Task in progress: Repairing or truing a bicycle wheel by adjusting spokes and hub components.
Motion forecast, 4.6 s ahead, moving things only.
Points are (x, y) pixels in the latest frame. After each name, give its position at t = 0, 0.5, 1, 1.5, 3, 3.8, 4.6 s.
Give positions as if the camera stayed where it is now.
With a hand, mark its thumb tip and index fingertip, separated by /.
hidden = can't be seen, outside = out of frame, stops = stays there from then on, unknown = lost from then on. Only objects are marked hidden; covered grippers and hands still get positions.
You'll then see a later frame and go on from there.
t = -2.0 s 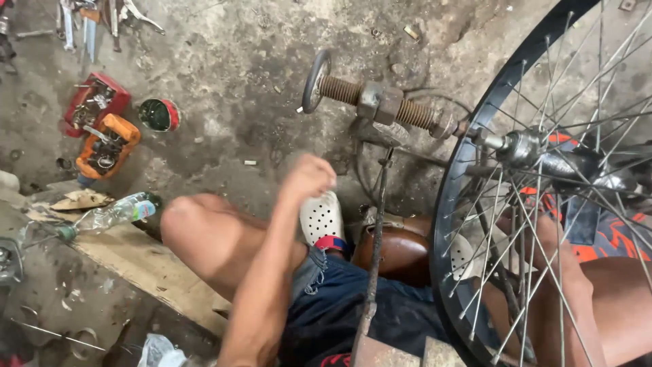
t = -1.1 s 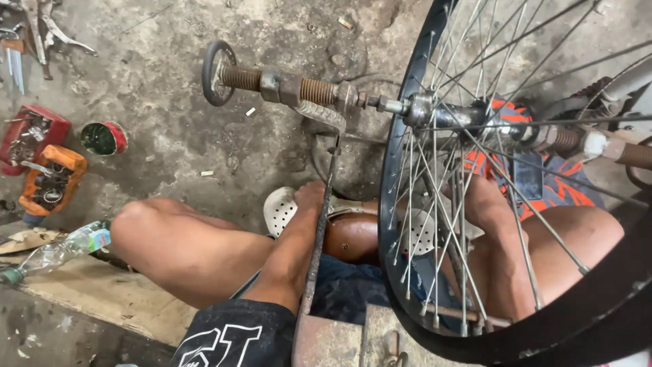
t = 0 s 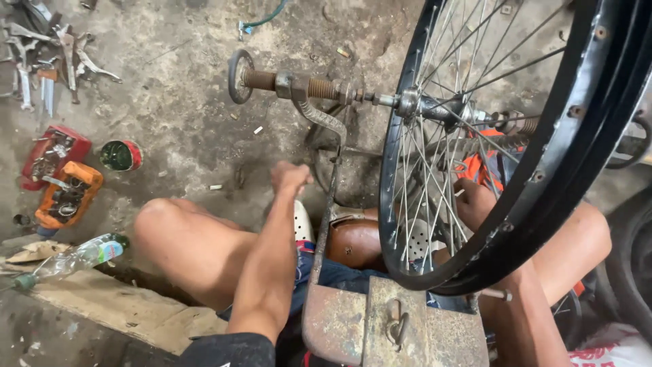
black spoked bicycle wheel: (479, 122) (479, 122) (479, 122) (479, 122) (461, 127) (345, 125) (351, 124)
round silver spoke wrench: hidden (281, 190) (333, 254) (352, 305) (388, 249) (394, 240) (399, 247)
left hand: (306, 174)/(302, 173) (262, 185)/(279, 163) (307, 254)/(349, 256) (323, 296)/(365, 310) (377, 249)/(374, 244) (375, 241)/(383, 218) (405, 246)/(389, 237)
right hand: (457, 199)/(457, 191) (520, 223)/(518, 218) (429, 322)/(452, 286) (376, 308)/(383, 277) (443, 191)/(427, 150) (420, 199)/(430, 136) (432, 198)/(435, 133)

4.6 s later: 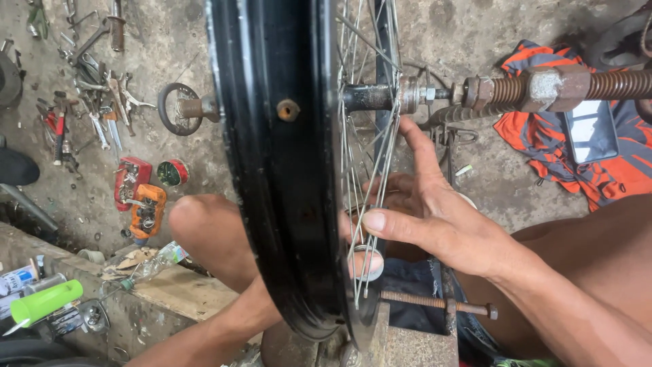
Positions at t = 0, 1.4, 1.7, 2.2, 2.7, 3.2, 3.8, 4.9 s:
black spoked bicycle wheel: (306, 138) (359, 143) (403, 129) (364, 148) (333, 155) (329, 150) (381, 146) (411, 151)
round silver spoke wrench: (368, 264) hidden (360, 251) (365, 260) (368, 262) (371, 268) (380, 262) (374, 257)
left hand: (370, 265)/(361, 252) (353, 263)/(358, 259) (363, 264)/(369, 252) (376, 256)/(364, 251) (363, 259)/(361, 254) (363, 266)/(362, 246) (385, 271)/(375, 257) (381, 260)/(363, 251)
right hand: (375, 220)/(401, 122) (381, 258)/(379, 170) (394, 245)/(385, 208) (377, 244)/(387, 169) (390, 250)/(399, 166) (393, 252)/(403, 170) (393, 241)/(398, 166) (385, 243)/(385, 171)

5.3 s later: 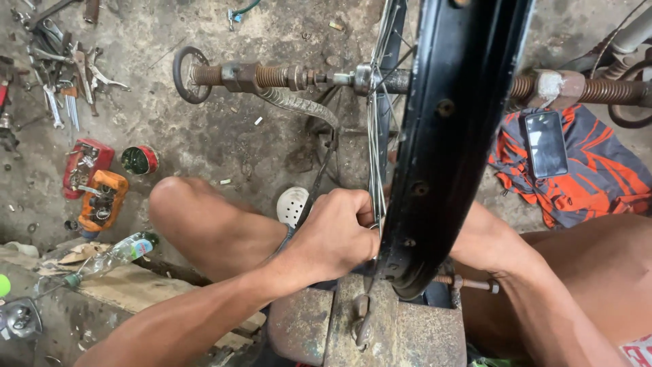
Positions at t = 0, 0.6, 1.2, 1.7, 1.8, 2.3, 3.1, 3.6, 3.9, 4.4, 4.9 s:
black spoked bicycle wheel: (443, 117) (405, 120) (430, 140) (392, 148) (363, 140) (309, 122) (393, 157) (316, 127) (314, 126) (407, 155) (388, 154)
round silver spoke wrench: (375, 228) hidden hidden hidden hidden (375, 260) (364, 252) (357, 247) (367, 252) hidden hidden
left hand: (386, 236)/(363, 236) (355, 236)/(357, 239) (372, 232)/(367, 230) (361, 254)/(363, 243) (357, 259)/(361, 247) (365, 246)/(365, 246) (359, 248)/(352, 236) (345, 257)/(350, 241) (371, 248)/(371, 240) (380, 237)/(374, 230) (368, 255)/(367, 235)
right hand: (406, 225)/(400, 169) (396, 226)/(388, 205) (417, 241)/(414, 231) (406, 237)/(401, 211) (397, 228)/(392, 174) (388, 233)/(398, 170) (405, 248)/(404, 237) (390, 231)/(399, 165) (389, 227)/(391, 164) (406, 243)/(401, 227) (403, 236)/(400, 222)

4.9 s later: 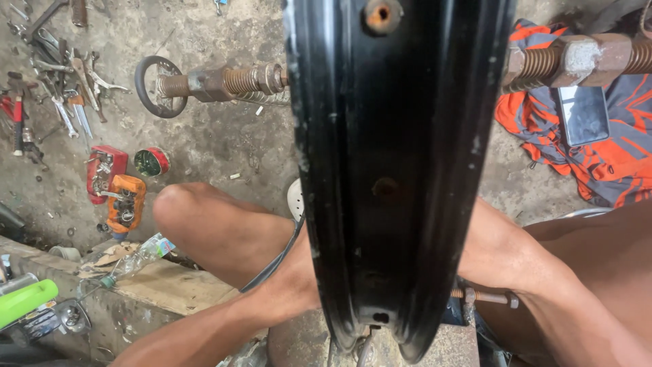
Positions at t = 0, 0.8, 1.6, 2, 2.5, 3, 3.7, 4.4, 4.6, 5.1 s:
black spoked bicycle wheel: (392, 148) (304, 126) (308, 119) (309, 113) (316, 115) (310, 118) (323, 114) (326, 122) (343, 124) (367, 128)
round silver spoke wrench: hidden (389, 269) (384, 269) (380, 265) (376, 255) (373, 256) (378, 261) (355, 227) (352, 225) (342, 217)
left hand: (375, 271)/(374, 245) (390, 264)/(372, 259) (376, 267)/(375, 260) (375, 254)/(372, 251) (365, 248)/(375, 238) (363, 250)/(373, 240) (372, 259)/(380, 254) (339, 231)/(337, 222) (332, 229)/(333, 216) (332, 212)/(340, 191)
right hand: (416, 240)/(413, 223) (394, 249)/(406, 167) (385, 261)/(398, 269) (385, 253)/(401, 267) (416, 225)/(420, 190) (404, 234)/(389, 179) (414, 236)/(393, 173) (419, 224)/(411, 207) (434, 220)/(420, 208) (509, 176)/(481, 156)

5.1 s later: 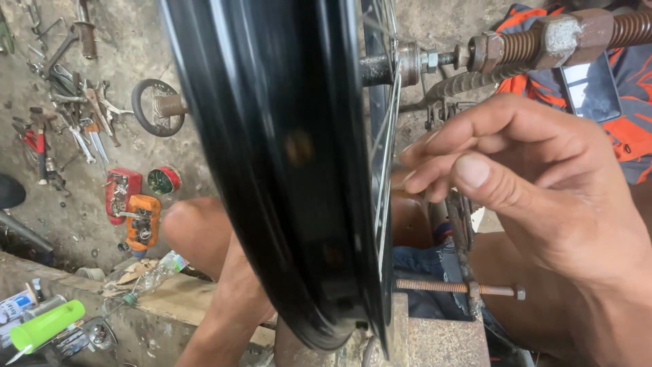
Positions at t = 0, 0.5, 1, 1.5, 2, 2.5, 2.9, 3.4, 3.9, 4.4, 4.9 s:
black spoked bicycle wheel: (295, 138) (349, 121) (345, 149) (395, 96) (376, 88) (376, 88) (372, 88) (327, 173) (394, 95) (291, 218) (330, 154)
round silver spoke wrench: (318, 221) (303, 214) (279, 211) (255, 219) (277, 234) (283, 236) (307, 234) (300, 217) (287, 218) stops
left hand: (305, 217)/(316, 196) (314, 224)/(306, 206) (278, 221)/(270, 211) (253, 231)/(242, 220) (277, 242)/(270, 232) (284, 241)/(273, 232) (300, 235)/(292, 222) (297, 222)/(287, 208) (287, 230)/(275, 216) stops
right hand: (456, 169)/(432, 151) (406, 169)/(401, 175) (480, 155)/(448, 176) (530, 147)/(509, 141) (547, 258)/(535, 223) (550, 241)/(538, 224) (406, 149)/(393, 143) (440, 205)/(408, 166) (463, 169)/(441, 147) (465, 183)/(428, 154) (465, 162)/(441, 144)

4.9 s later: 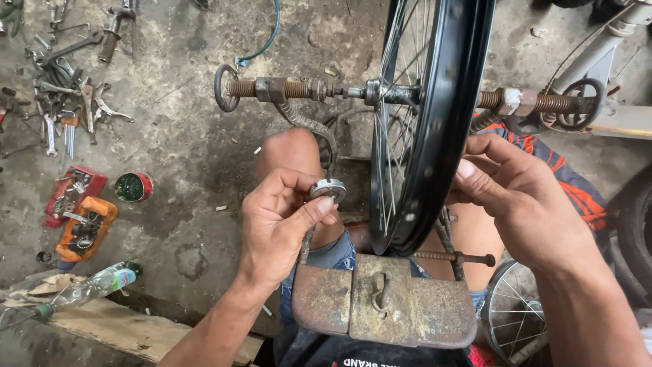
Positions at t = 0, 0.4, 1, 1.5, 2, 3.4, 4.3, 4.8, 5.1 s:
black spoked bicycle wheel: (423, 107) (421, 104) (421, 101) (406, 80) (378, 77) (402, 64) (405, 67) (396, 71) (395, 72)
round silver spoke wrench: (327, 192) (330, 194) (330, 191) (328, 186) (351, 210) (372, 223) (388, 227) (389, 238) (393, 224)
left hand: (325, 200)/(319, 190) (328, 203)/(321, 192) (326, 199)/(321, 191) (320, 195)/(322, 184) (338, 202)/(334, 179) (374, 219)/(364, 218) (385, 227)/(378, 209) (389, 232)/(375, 227) (395, 220)/(390, 212)
right hand: (462, 166)/(445, 158) (453, 170)/(440, 157) (432, 193)/(407, 179) (410, 177)/(394, 170) (401, 183)/(385, 167) (409, 185)/(398, 145) (410, 186)/(398, 148) (406, 186)/(397, 152) (404, 189)/(395, 147)

